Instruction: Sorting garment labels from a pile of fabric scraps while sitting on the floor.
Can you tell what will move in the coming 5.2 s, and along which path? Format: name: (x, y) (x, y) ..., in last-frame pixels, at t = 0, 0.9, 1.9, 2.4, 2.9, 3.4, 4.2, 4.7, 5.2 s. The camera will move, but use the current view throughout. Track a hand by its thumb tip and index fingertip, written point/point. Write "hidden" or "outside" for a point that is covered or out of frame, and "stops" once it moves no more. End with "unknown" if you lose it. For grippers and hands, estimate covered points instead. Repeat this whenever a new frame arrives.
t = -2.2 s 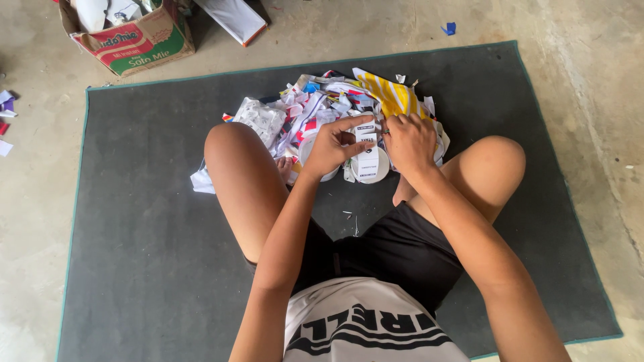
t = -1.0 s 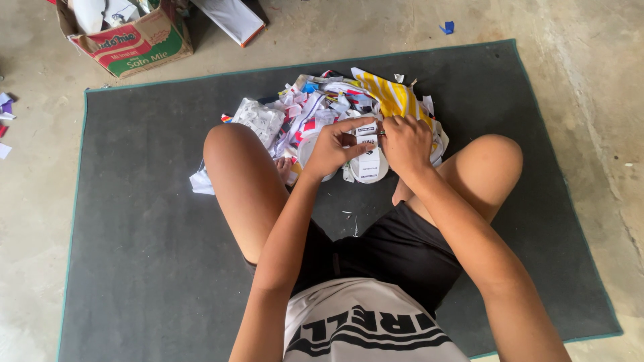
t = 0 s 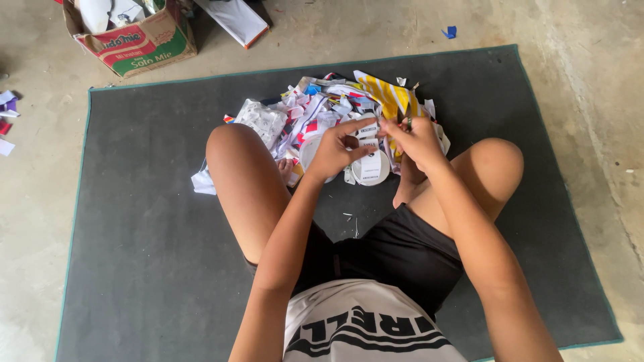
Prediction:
small thread snips: (408, 121) (435, 108) (416, 118) (403, 124) (384, 157) (384, 152) (405, 149) (393, 171) (376, 173)
white printed label ribbon: (367, 130) (399, 117) (383, 123) (373, 132) (355, 136) (353, 136) (354, 155) stops
white printed garment label: (370, 161) (324, 149) hidden hidden hidden hidden hidden hidden hidden
white printed garment label: hidden hidden hidden hidden (360, 159) (358, 156) (365, 182) (359, 191) (358, 193)
left hand: (376, 151)/(375, 118) (329, 145)/(328, 135) (383, 150)/(376, 119) (375, 140)/(379, 120) (358, 133)/(355, 107) (361, 137)/(358, 106) (365, 180)/(365, 159) (361, 188)/(359, 161) (364, 194)/(360, 163)
right hand: (382, 122)/(394, 143) (405, 110)/(408, 114) (387, 118)/(390, 122) (381, 132)/(381, 134) (367, 177)/(372, 174) (367, 168)/(369, 165) (391, 154)/(409, 160) (396, 175)/(403, 170) (380, 170)/(388, 173)

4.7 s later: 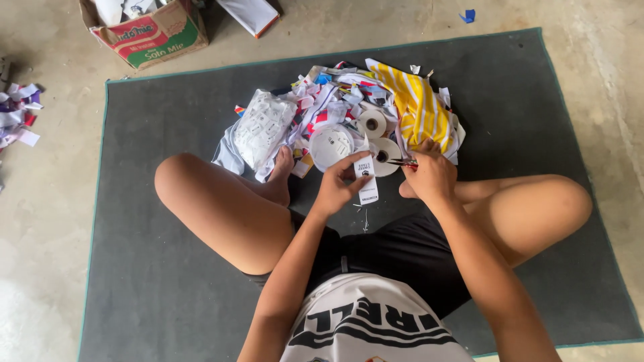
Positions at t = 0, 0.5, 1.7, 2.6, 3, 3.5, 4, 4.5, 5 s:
small thread snips: (402, 163) (385, 165) stops
left hand: (368, 180)/(367, 153) (371, 186)/(368, 155) (373, 190)/(371, 151) stops
right hand: (405, 166)/(413, 161) (389, 162)/(397, 164) (387, 161)/(395, 162) (389, 163)/(395, 162) (388, 161)/(394, 162) (389, 160)/(394, 162) (388, 162)/(392, 162) (385, 162)/(389, 162) (386, 159)/(396, 161)

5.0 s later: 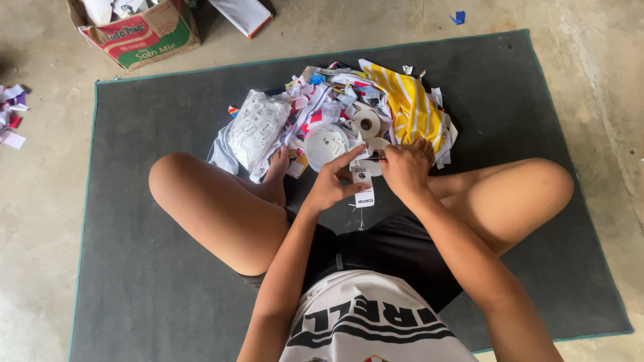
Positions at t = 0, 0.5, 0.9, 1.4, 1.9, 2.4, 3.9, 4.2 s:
small thread snips: (376, 160) (399, 145) (409, 132) (407, 134) (402, 132) (360, 120) (389, 136) (377, 137)
white printed label ribbon: (360, 148) (368, 153) (380, 144) (379, 150) (376, 153) (345, 146) (372, 151) (364, 153)
white printed garment label: (363, 186) (366, 196) (322, 147) hidden hidden hidden hidden hidden
left hand: (368, 190)/(364, 146) (371, 199)/(377, 168) (332, 147)/(322, 131) (322, 136)/(321, 142) (331, 133)/(326, 135) (336, 117)/(337, 103) (383, 204)/(378, 199) (375, 199)/(371, 193)
right hand: (381, 158)/(390, 159) (377, 149)/(373, 138) (386, 137)/(386, 129) (385, 140)/(384, 133) (381, 136)/(380, 133) (343, 131)/(342, 123) (373, 138)/(373, 134) (365, 139)/(364, 134)

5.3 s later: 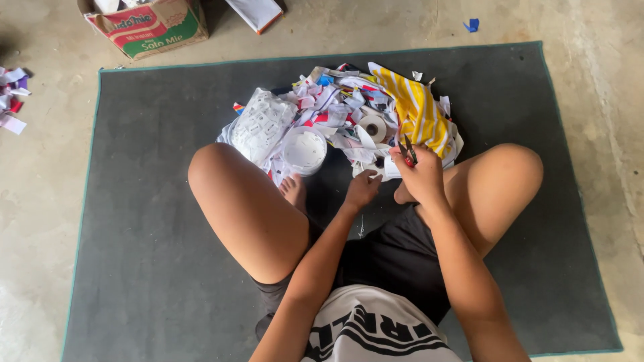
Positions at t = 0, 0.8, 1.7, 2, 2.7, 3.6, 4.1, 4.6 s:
small thread snips: (408, 153) (410, 176) (404, 171) (401, 175) (420, 178) (421, 200) (414, 180) (408, 163)
white printed label ribbon: (388, 166) (388, 169) (383, 164) (378, 169) (403, 178) (388, 187) (383, 170) (379, 160)
left hand: (384, 177)/(377, 174) (351, 164)/(347, 148) (345, 143)/(331, 135) (323, 150)/(309, 140) (381, 162)/(377, 159) (382, 166)/(384, 151) (386, 173)/(383, 147) (384, 179)/(383, 146)
right hand: (393, 154)/(389, 149) (392, 169)/(387, 166) (385, 164)/(380, 162) (382, 170)/(376, 166) (399, 172)/(400, 166) (393, 201)/(387, 190) (435, 155)/(446, 153) (408, 169)/(419, 169)

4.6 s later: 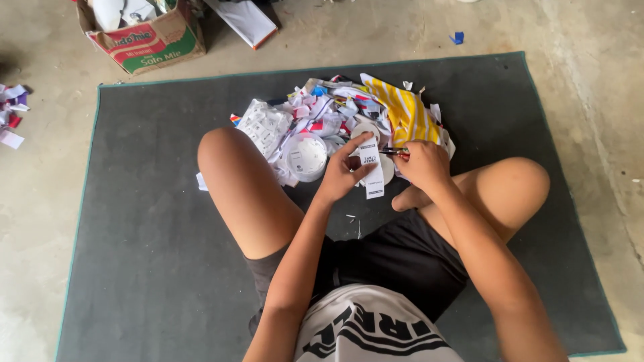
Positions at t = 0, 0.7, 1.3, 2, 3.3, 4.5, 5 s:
small thread snips: (395, 153) (392, 157) (391, 158) (389, 158) (389, 158) stops
left hand: (373, 166)/(370, 134) (377, 169)/(376, 141) (380, 174)/(380, 143) stops

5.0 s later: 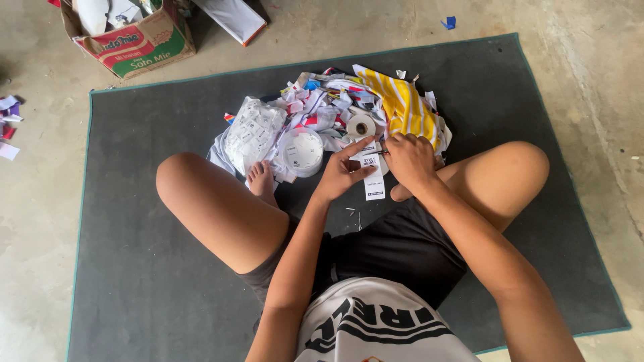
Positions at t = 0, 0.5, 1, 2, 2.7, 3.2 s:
small thread snips: (378, 152) (376, 152) (373, 154) (411, 126) (417, 128) (408, 129)
white printed label ribbon: (368, 148) (370, 148) (370, 148) (384, 135) (391, 136) (384, 140)
white printed garment label: (372, 177) (374, 178) (374, 179) (347, 175) (302, 156) hidden
left hand: (374, 170)/(371, 137) (374, 170)/(373, 137) (375, 171)/(373, 138) (347, 168)/(339, 141) (294, 148)/(288, 154) (339, 140)/(335, 134)
right hand: (389, 150)/(392, 152) (388, 151)/(391, 153) (384, 152)/(389, 152) (391, 134)/(394, 135) (395, 135)/(400, 134) (388, 139)/(407, 150)

